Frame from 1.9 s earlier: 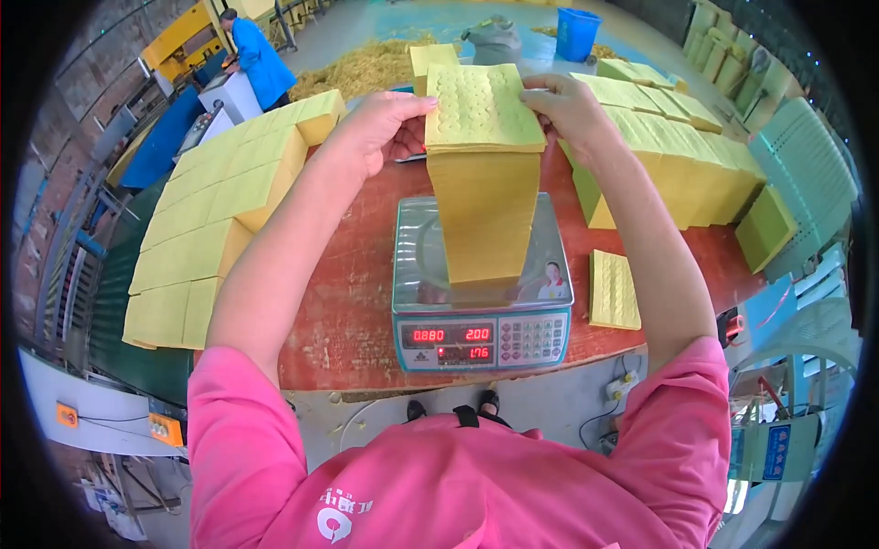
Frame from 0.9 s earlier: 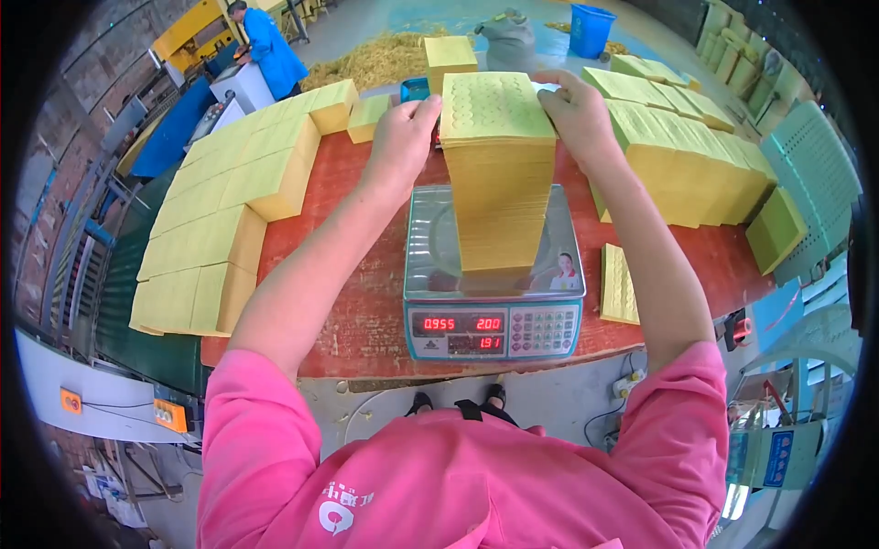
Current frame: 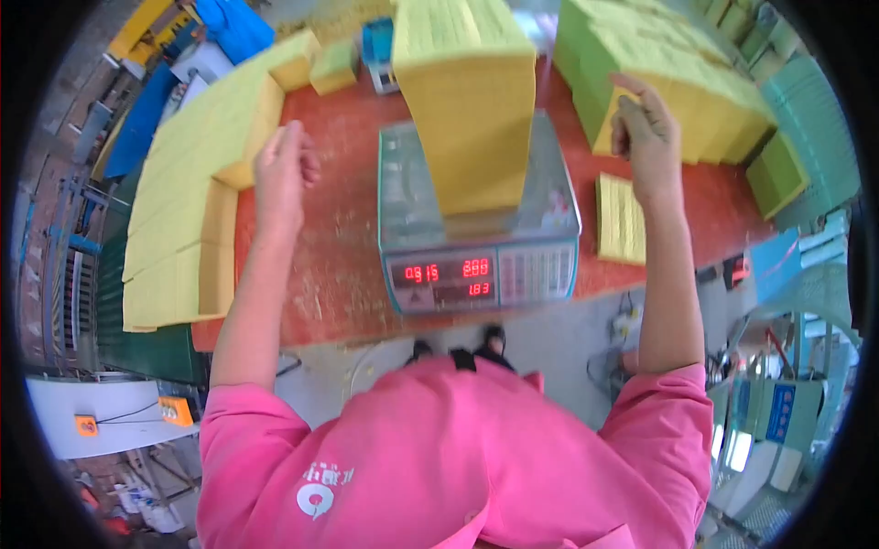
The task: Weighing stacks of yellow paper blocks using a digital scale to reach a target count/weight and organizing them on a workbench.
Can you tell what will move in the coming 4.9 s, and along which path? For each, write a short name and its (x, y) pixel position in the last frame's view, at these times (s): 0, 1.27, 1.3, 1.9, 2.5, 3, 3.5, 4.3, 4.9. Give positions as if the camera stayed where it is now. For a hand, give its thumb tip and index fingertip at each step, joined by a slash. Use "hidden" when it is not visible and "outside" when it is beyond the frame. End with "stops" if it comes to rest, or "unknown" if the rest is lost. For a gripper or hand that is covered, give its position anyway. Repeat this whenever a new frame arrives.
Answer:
tall yellow paper stack: (467, 110) (455, 89) (461, 91) (478, 140) (698, 170) (759, 177) (779, 175) (765, 175) (765, 175)
left hand: (297, 125)/(309, 145) (403, 6)/(418, 27) (405, 13)/(419, 33) (429, 66)/(441, 95) (681, 116)/(670, 131) (768, 159)/(747, 162) (784, 159)/(771, 164) (276, 157)/(273, 160) (270, 142)/(240, 135)
right hand: (624, 105)/(612, 84) (510, 67)/(490, 76) (497, 66)/(479, 75) (536, 266)/(510, 261) (711, 228)/(692, 220) (760, 216)/(760, 213) (751, 224)/(757, 219) (438, 320)/(406, 310) (345, 320)/(334, 312)

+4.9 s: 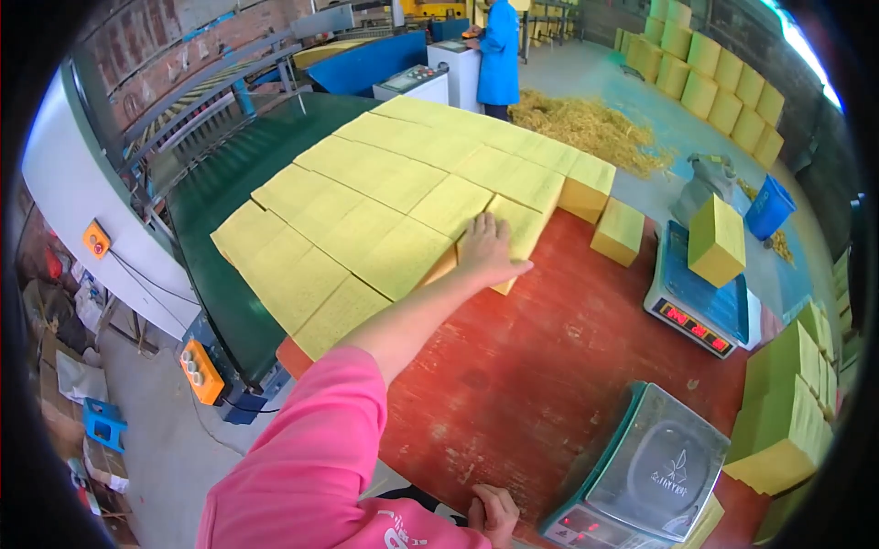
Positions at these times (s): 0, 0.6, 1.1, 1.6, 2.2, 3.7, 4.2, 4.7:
yellow paper block: (508, 243) (515, 413) (488, 502) (652, 505) (686, 470) (666, 501) stops
yellow paper block: (532, 189) (532, 189) (532, 189) (532, 189) (532, 189) (454, 433) (424, 459) (400, 451)
left hand: (527, 263)/(501, 219) (494, 453)/(509, 397) (464, 494)/(470, 457) (607, 489)/(620, 467) (587, 438)/(592, 449) (394, 478)/(383, 445) (383, 496)/(405, 479) (384, 498)/(391, 473)
right hand: (479, 498)/(478, 488) (464, 520)/(462, 508) (470, 527)/(449, 509) outside/(660, 547) (658, 511)/(694, 480) (490, 485)/(505, 452) (454, 521)/(474, 483) (472, 511)/(485, 487)

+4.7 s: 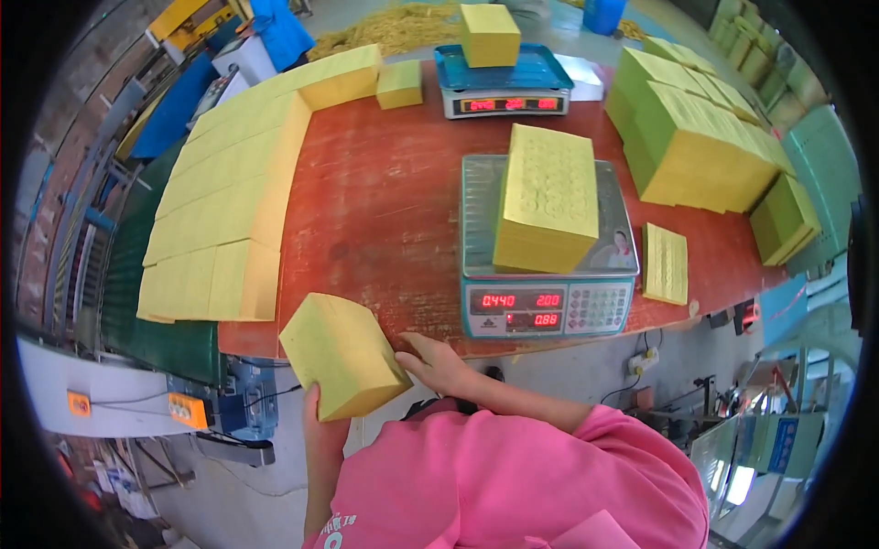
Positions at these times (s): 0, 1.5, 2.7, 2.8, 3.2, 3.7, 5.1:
yellow paper block: (343, 357) (547, 152) (565, 142) stops
left hand: (332, 390)/(330, 369) (546, 121)/(531, 130) (347, 288)/(333, 276) (345, 321)/(328, 305) (349, 335)/(334, 315) (368, 305)/(356, 289) (351, 232)/(349, 222)
right hand: (399, 356)/(405, 332) (604, 175)/(586, 171) (651, 302)/(636, 294) (631, 341)/(620, 338) (592, 359)/(582, 359) (566, 365)/(557, 364) (343, 360)/(327, 366)

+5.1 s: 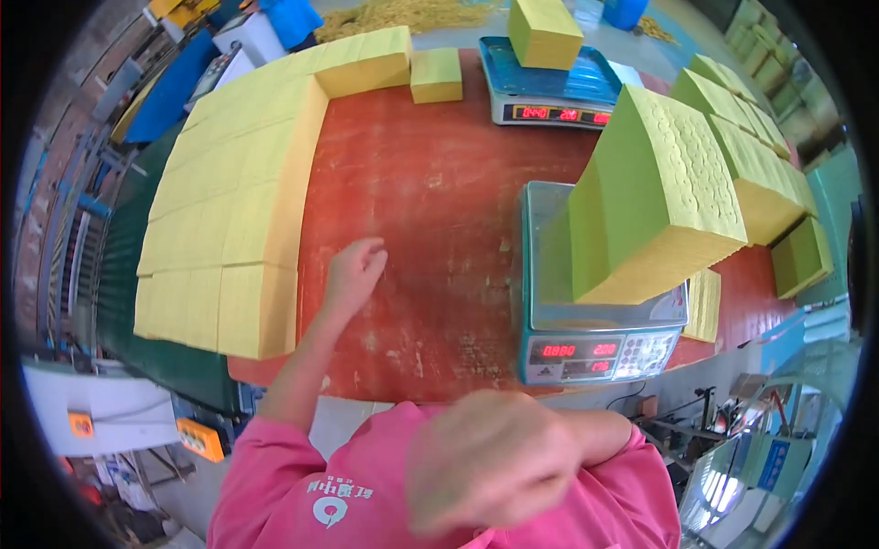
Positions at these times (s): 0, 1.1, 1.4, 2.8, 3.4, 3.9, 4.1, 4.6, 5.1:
thin sheaf of embossed yellow sheets: (435, 66) (427, 57) (436, 114) (720, 129) (674, 143) (645, 132) (644, 131) (623, 126) hidden
left hand: (380, 257)/(376, 243) (433, 78)/(427, 79) (413, 138)/(419, 131) (664, 79)/(635, 51) (631, 113)/(621, 107) (605, 103)/(587, 84) (600, 111)/(584, 90) (402, 325)/(382, 299) (382, 369)/(367, 347)
right hand: (470, 512)/(442, 510) (432, 365)/(430, 346) (427, 359)/(430, 342) (748, 158)/(731, 122) (717, 172)/(708, 143) (704, 170)/(703, 144) (705, 169)/(700, 149) (682, 369)/(676, 363) (638, 395)/(631, 392)

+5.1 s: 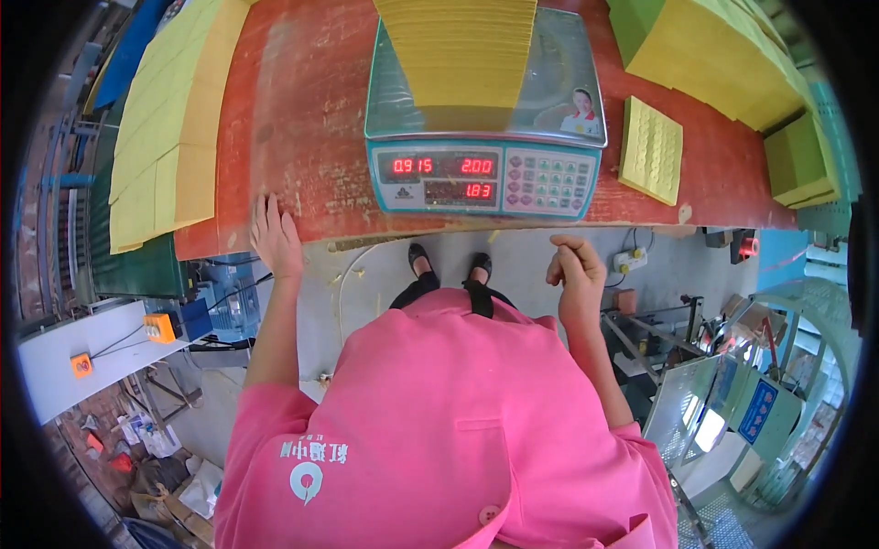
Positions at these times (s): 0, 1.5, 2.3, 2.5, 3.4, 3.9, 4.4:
thin sheaf of embossed yellow sheets: hidden outside (342, 260) (355, 265) (237, 35) outside outside
left hand: (285, 215)/(272, 195) outside (305, 291)/(309, 274) (326, 288)/(336, 272) (226, 62)/(222, 61) outside outside
right hand: (564, 249)/(553, 243) (521, 259)/(513, 255) (364, 284)/(343, 263) (376, 284)/(355, 266) (322, 224)/(316, 202) (321, 233)/(319, 206) (320, 234)/(319, 209)

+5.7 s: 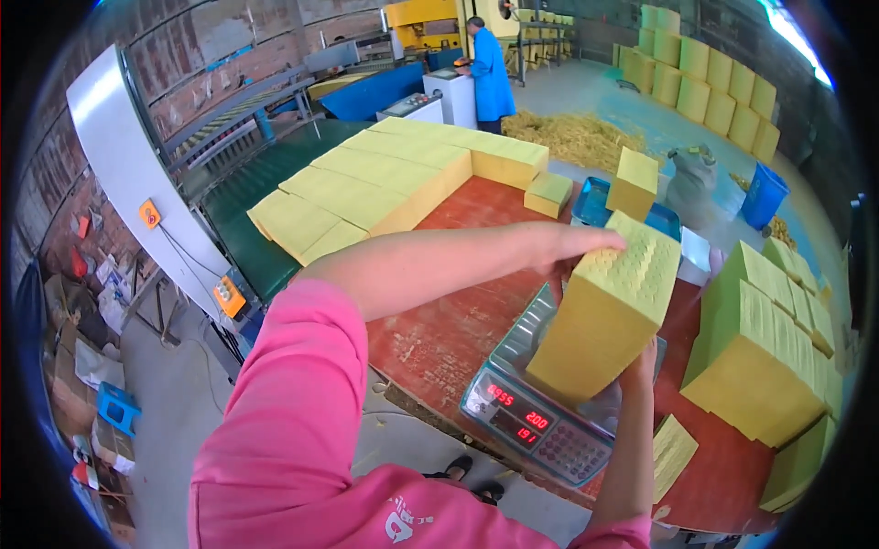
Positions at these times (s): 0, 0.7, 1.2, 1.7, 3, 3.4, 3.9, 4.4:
yellow paper block: (577, 354) (569, 377) (674, 450) (740, 475) hidden hidden hidden hidden
yellow paper block: (618, 285) (594, 314) (720, 396) (788, 440) hidden hidden hidden hidden
yellow paper block: (525, 165) (525, 165) (525, 165) (525, 165) (525, 165) (525, 165) (525, 170) (515, 193)
left hand: (624, 250)/(619, 272) (598, 268)/(599, 284) (719, 352)/(714, 364) (793, 437)/(777, 443) (477, 254)/(473, 251) (439, 179)/(434, 174) (540, 151)/(537, 143) (535, 178)/(530, 174)
right hand: (637, 323)/(629, 311) (560, 422)/(541, 406) (695, 479)/(679, 465) (757, 493)/(747, 487) (442, 402)/(439, 387) (417, 368)/(424, 347) (407, 388)/(420, 373) (416, 377)/(429, 360)

